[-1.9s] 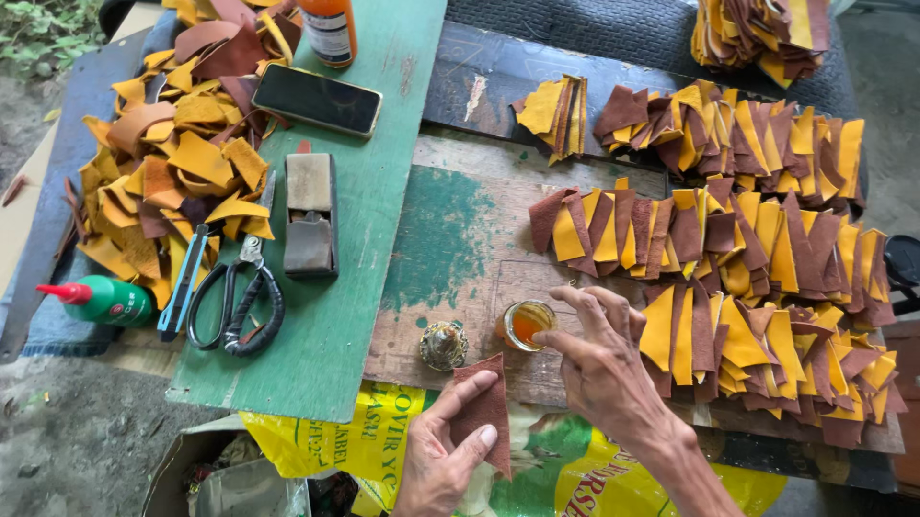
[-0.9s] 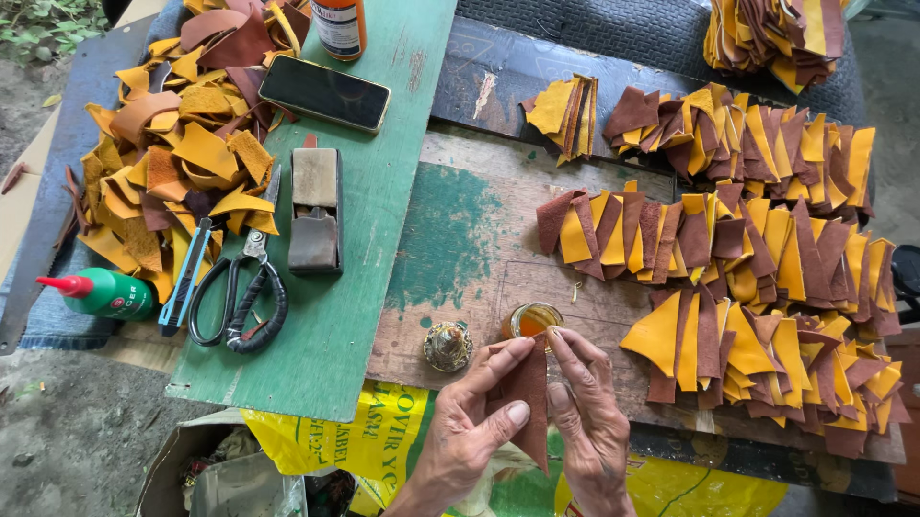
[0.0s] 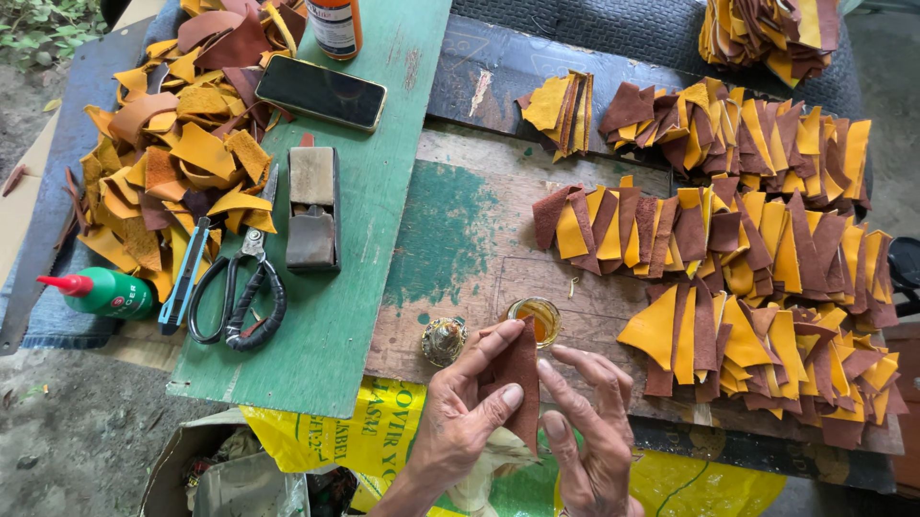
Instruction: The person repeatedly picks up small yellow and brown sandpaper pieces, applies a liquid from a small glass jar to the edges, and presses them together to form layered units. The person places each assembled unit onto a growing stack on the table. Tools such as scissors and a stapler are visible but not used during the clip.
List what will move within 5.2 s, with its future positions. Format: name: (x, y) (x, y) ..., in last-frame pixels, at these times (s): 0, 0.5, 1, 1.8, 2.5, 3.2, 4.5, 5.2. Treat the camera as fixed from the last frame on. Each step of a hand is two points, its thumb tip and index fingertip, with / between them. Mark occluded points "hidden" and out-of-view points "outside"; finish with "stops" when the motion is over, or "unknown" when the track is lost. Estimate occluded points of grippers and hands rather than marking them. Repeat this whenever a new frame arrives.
brown triangular piece: (515, 376) (517, 360) (506, 348) (496, 336) (532, 303) (559, 106) (562, 92) (541, 104)
yellow triangular piece: (653, 329) (653, 329) (653, 329) (653, 329) (653, 329) (653, 329) (653, 329) (669, 311)
left hand: (520, 390)/(518, 324) (524, 382)/(519, 311) (514, 368)/(501, 299) (505, 353)/(487, 290) (514, 317)/(536, 259) (555, 113)/(558, 80) (547, 109)/(557, 92) (674, 361)/(696, 340)
right hand: (555, 418)/(548, 379) (549, 419)/(546, 358) (537, 435)/(542, 371) (550, 453)/(543, 402) (722, 323)/(704, 283) (680, 378)/(688, 341) (723, 345)/(751, 299) (714, 349)/(729, 278)

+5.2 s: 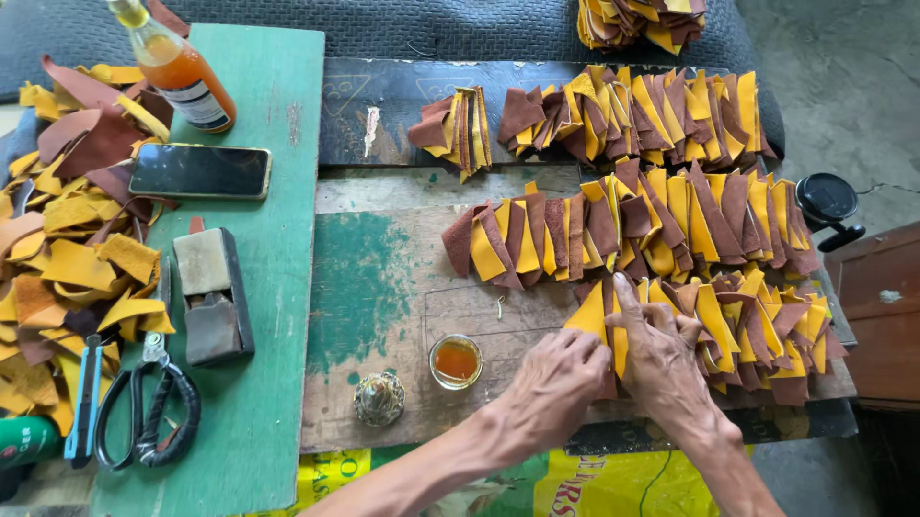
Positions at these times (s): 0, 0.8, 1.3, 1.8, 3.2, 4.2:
yellow triangular piece: (588, 314) (556, 410) (425, 442) (410, 438) (450, 419) (453, 423)
left hand: (581, 379)/(598, 353) (522, 432)/(511, 399) (388, 468)/(383, 438) (371, 462)/(367, 420) (407, 447)/(407, 400) (410, 450)/(416, 409)
right hand: (628, 350)/(622, 279) (605, 345)/(603, 279) (488, 399)/(440, 373) (484, 395)/(443, 382) (433, 469)/(444, 381) (440, 472)/(434, 390)

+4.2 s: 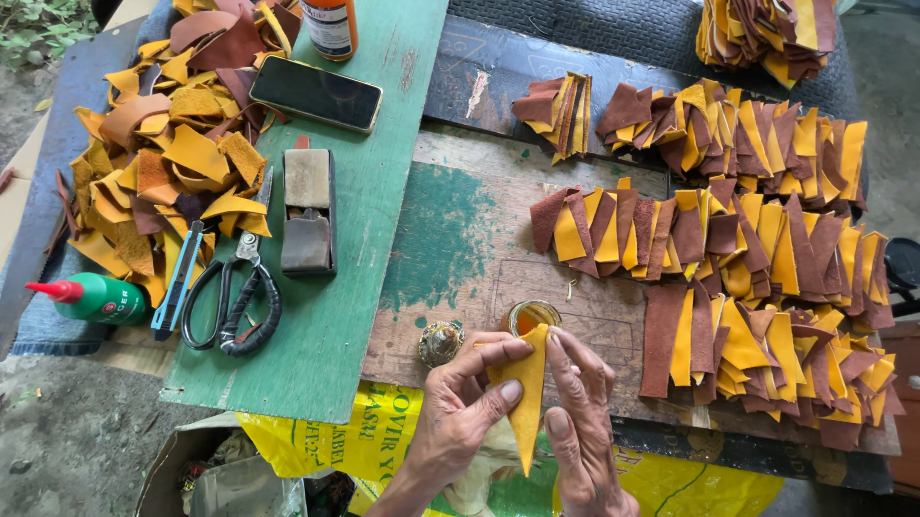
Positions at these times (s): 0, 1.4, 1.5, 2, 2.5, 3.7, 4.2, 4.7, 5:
yellow triangular piece: (523, 385) (504, 340) (502, 337) (495, 329) (480, 245) (549, 108) (554, 102) (540, 93) (540, 93)
left hand: (519, 390)/(528, 354) (525, 382)/(498, 298) (523, 377)/(496, 297) (520, 367)/(486, 289) (501, 274)/(468, 216) (540, 115)/(552, 92) (545, 119)/(551, 93) (535, 75)/(556, 50) (638, 169)/(664, 148)
right hand: (558, 412)/(554, 339) (569, 438)/(535, 365) (568, 440)/(536, 368) (550, 435)/(537, 363) (551, 397)/(550, 362) (613, 367)/(616, 339) (622, 369)/(622, 337) (726, 365)/(737, 330) (757, 355)/(789, 305)

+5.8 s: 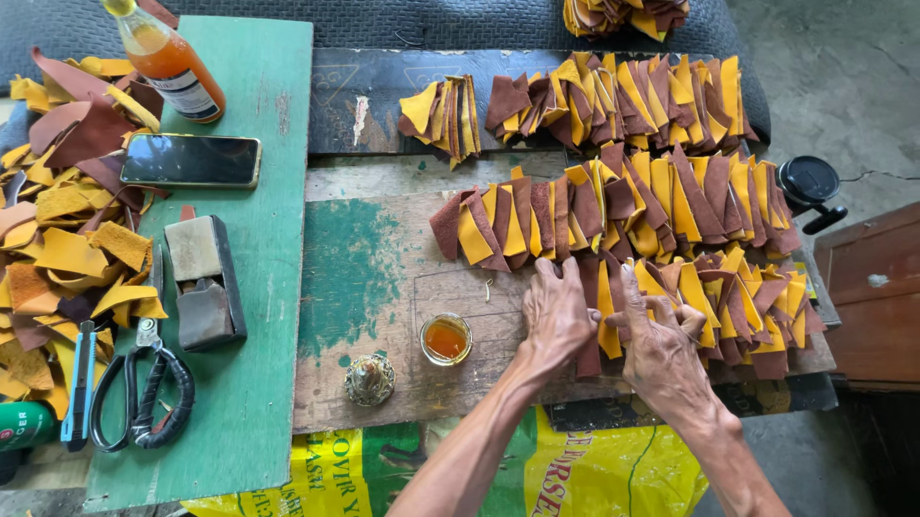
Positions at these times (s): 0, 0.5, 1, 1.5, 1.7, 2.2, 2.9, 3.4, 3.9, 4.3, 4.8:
long brown rectangular strip: (588, 319) (590, 316) (619, 322) (636, 312) (634, 317) (578, 318) (391, 425) (407, 415) (421, 427) (439, 429) (445, 425)
left hand: (587, 311)/(566, 270) (592, 302)/(572, 288) (610, 311)/(603, 307) (619, 302)/(596, 299) (590, 299)/(581, 294) (579, 355)/(575, 321) (368, 417)/(339, 371) (376, 418)/(374, 367) (379, 432)/(387, 373) (398, 441)/(405, 375) (406, 434)/(408, 370)
right hand: (638, 337)/(631, 271) (645, 341)/(635, 270) (644, 338)/(649, 268) (638, 321)/(681, 255) (636, 323)/(683, 258) (567, 386)/(638, 309) (476, 372)/(427, 348) (479, 369)/(444, 366) (469, 360)/(436, 365) (424, 392)/(410, 352) (434, 401)/(419, 349)

